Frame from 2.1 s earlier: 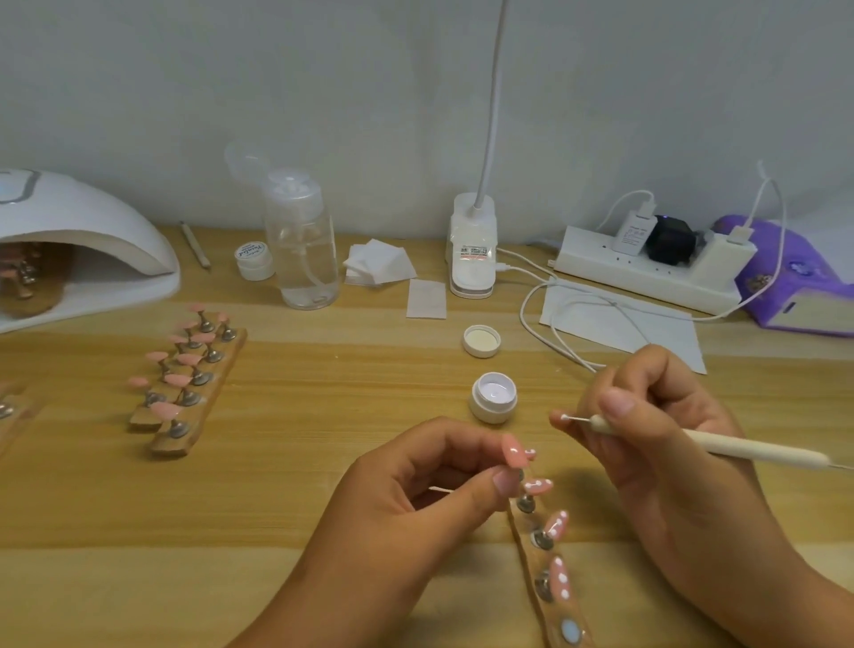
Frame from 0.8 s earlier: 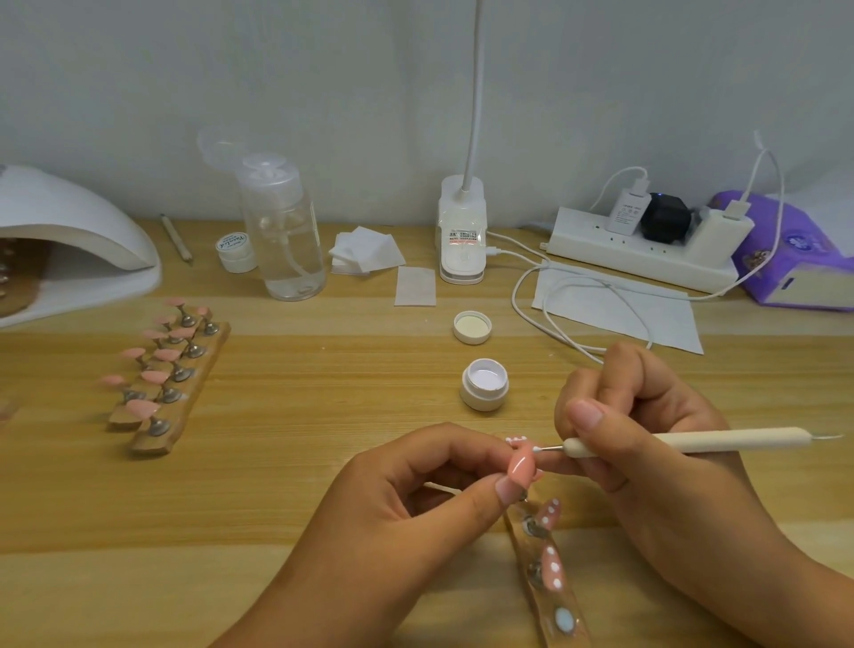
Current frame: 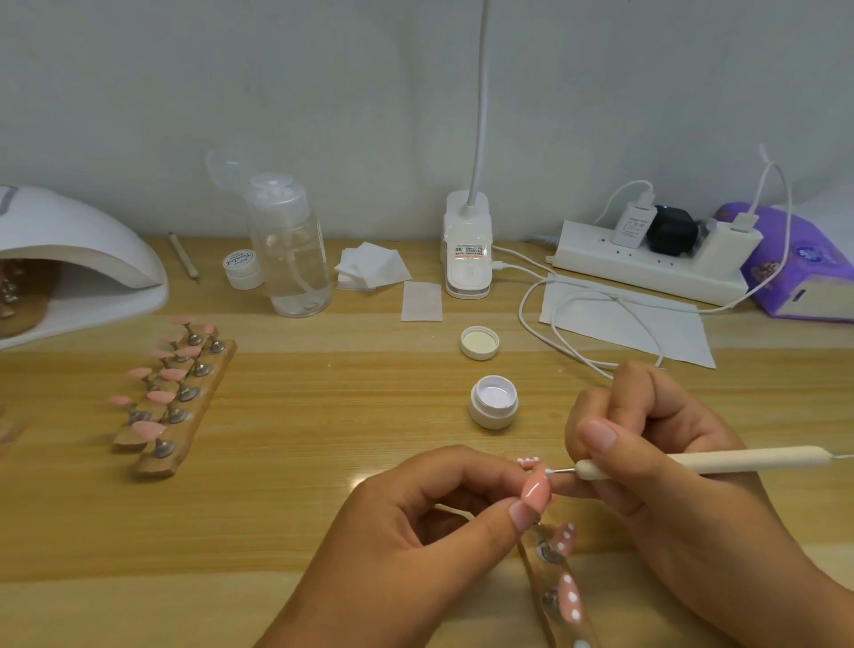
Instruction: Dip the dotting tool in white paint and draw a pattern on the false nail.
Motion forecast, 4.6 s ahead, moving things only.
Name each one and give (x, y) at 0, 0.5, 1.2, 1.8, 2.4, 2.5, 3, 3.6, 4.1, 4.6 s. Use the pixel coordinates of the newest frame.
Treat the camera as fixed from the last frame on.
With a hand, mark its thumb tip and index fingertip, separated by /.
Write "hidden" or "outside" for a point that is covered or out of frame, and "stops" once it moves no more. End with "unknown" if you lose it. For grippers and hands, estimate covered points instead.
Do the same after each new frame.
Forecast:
cream dotting tool: (703, 462) (702, 466) (702, 459) (706, 461) (702, 463) (698, 462) (699, 461) (696, 461) (714, 439) (572, 312)
pink false nail with white dots on a metal stand: (535, 490) (537, 492) (537, 492) (536, 491) (536, 493) (537, 494) (536, 493) (537, 493) (535, 492) (517, 469)
left hand: (555, 532)/(553, 512) (569, 533)/(559, 510) (562, 542)/(551, 510) (556, 536)/(559, 507) (555, 532)/(556, 507) (554, 533)/(559, 511) (554, 529)/(557, 509) (554, 531)/(556, 507) (553, 530)/(554, 507) (536, 509)/(538, 485)
right hand: (591, 444)/(628, 459) (580, 449)/(629, 460) (592, 443)/(630, 458) (593, 444)/(633, 455) (588, 447)/(625, 461) (575, 451)/(624, 462) (576, 450)/(629, 461) (592, 449)/(625, 461) (624, 404)/(629, 429) (518, 334)/(502, 341)

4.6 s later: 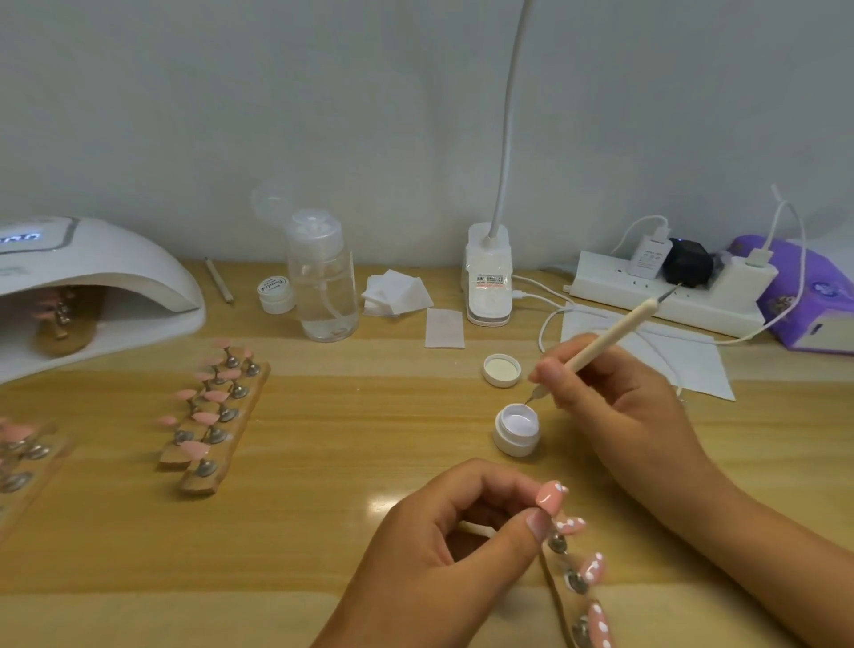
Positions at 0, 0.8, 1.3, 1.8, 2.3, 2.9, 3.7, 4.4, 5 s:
cream dotting tool: (596, 347) (591, 359) (758, 485) (734, 512) (733, 522) (730, 523) (730, 524) (744, 518) (741, 510)
pink false nail with white dots on a metal stand: (550, 498) (549, 500) (558, 508) (569, 519) (569, 524) stops
left hand: (570, 539)/(568, 515) (570, 531)/(564, 515) (576, 544)/(575, 519) (582, 561)/(584, 536) (581, 565)/(589, 547) (582, 567)/(588, 545) (586, 569)/(589, 548) (586, 565)/(592, 539) (591, 574)/(588, 547)
right hand: (545, 367)/(529, 373) (536, 379)/(531, 383) (659, 455)/(697, 474) (628, 498)/(679, 503) (623, 499)/(676, 511) (635, 492)/(668, 506) (636, 496)/(671, 507) (669, 473)/(660, 493) (658, 496)/(666, 501)

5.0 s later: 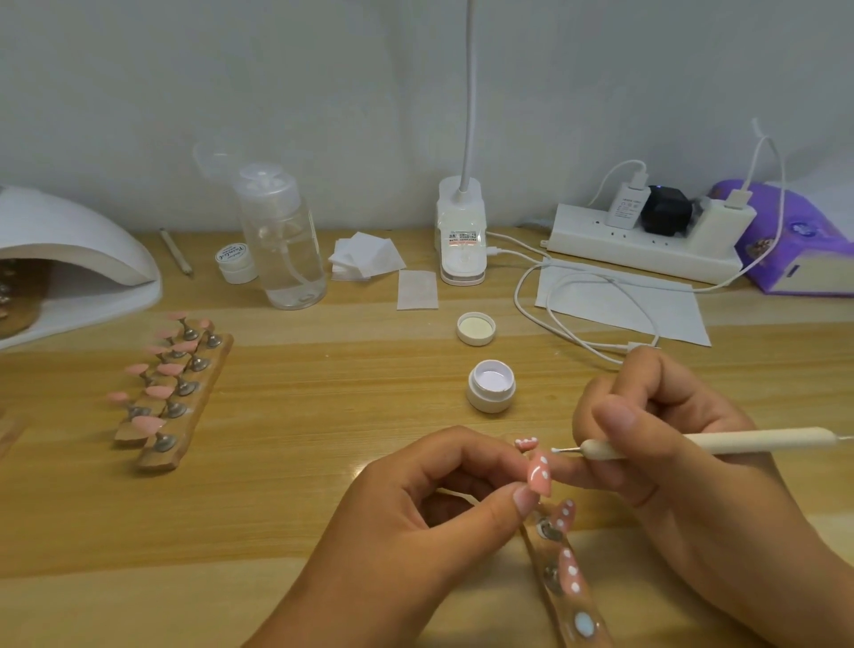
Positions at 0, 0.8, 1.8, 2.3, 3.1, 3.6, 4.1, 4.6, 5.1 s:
cream dotting tool: (707, 444) (700, 453) (700, 455) (730, 375) (537, 318) (571, 290) (755, 430) (708, 452) (702, 460)
pink false nail with white dots on a metal stand: (538, 474) (538, 473) (539, 476) (513, 447) (501, 434) (500, 433) (514, 447) (530, 462) (532, 466)
left hand: (555, 519)/(554, 494) (554, 522)/(558, 495) (556, 520)/(556, 490) (530, 490)/(531, 462) (515, 473)/(521, 448) (514, 470)/(521, 446) (532, 490)/(534, 460) (542, 501)/(544, 482) (548, 508)/(547, 484)
right hand: (621, 434)/(633, 442) (601, 433)/(631, 452) (601, 437)/(635, 455) (668, 342)/(625, 363) (492, 343)/(486, 349) (510, 312)/(508, 315) (640, 401)/(674, 408) (618, 428)/(649, 442) (588, 436)/(648, 453)

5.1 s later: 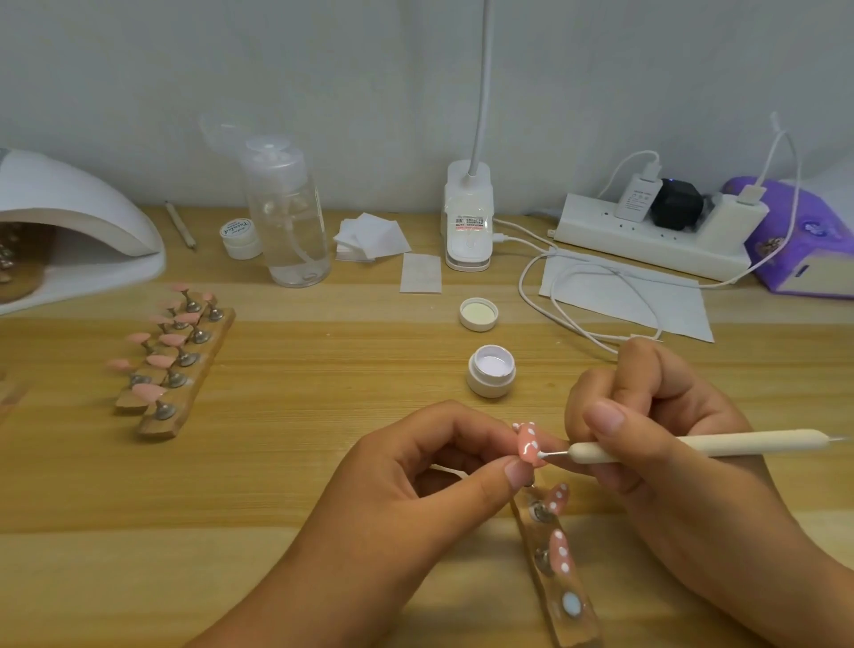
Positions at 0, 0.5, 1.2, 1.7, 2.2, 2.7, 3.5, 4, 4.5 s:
right hand: (587, 419)/(646, 438) (600, 415)/(631, 433) (590, 416)/(640, 431) (597, 414)/(633, 434) (600, 415)/(629, 435) (584, 424)/(635, 437) (595, 409)/(638, 431) (590, 412)/(625, 430) (583, 417)/(634, 435)

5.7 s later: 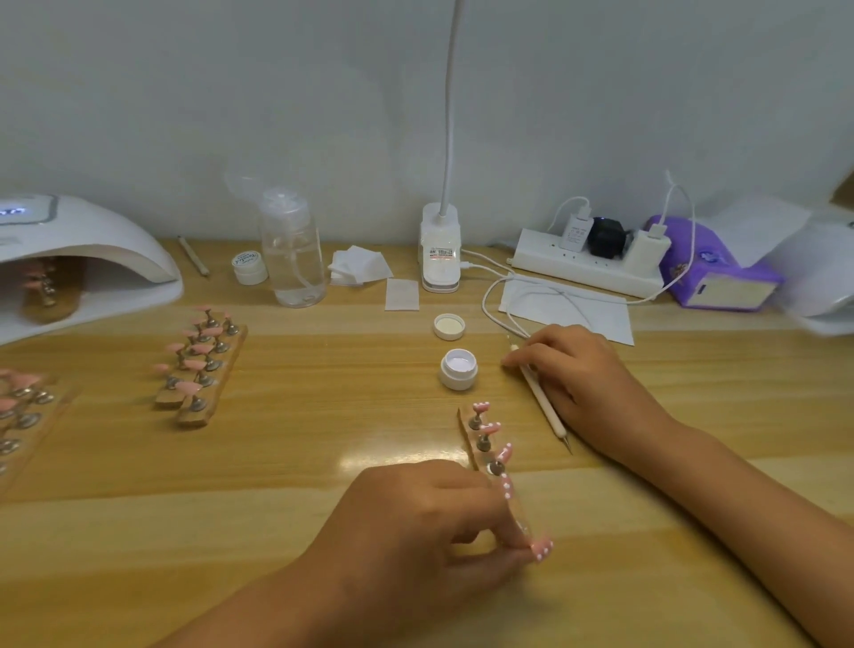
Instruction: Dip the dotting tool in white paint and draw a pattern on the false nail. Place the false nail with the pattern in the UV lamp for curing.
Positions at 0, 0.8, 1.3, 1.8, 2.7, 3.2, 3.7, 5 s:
pink false nail with white dots on a metal stand: (540, 549) (519, 533) hidden hidden hidden hidden hidden hidden
wooden holder strip with dotted pink nails: (494, 474) (494, 474) (747, 392) outside hidden hidden hidden hidden
left hand: (549, 547)/(519, 550) (407, 392)/(384, 416) unknown
right hand: (533, 381)/(506, 367) (529, 582)/(526, 521) unknown

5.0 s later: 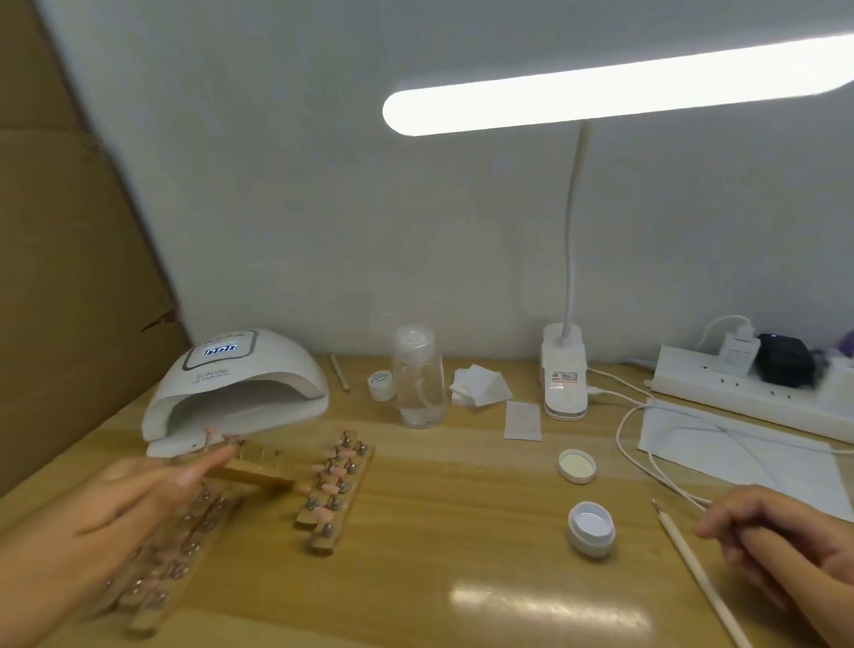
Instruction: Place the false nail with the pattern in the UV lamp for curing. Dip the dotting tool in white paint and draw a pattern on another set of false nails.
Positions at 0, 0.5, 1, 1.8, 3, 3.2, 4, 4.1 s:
cream dotting tool: (702, 577) (702, 577) (702, 577) (702, 577) outside (820, 542) (643, 455) (637, 459)
plain pink false nail on a metal stand: hidden hidden (605, 629) outside (611, 610) (620, 610) (555, 504) (556, 506)

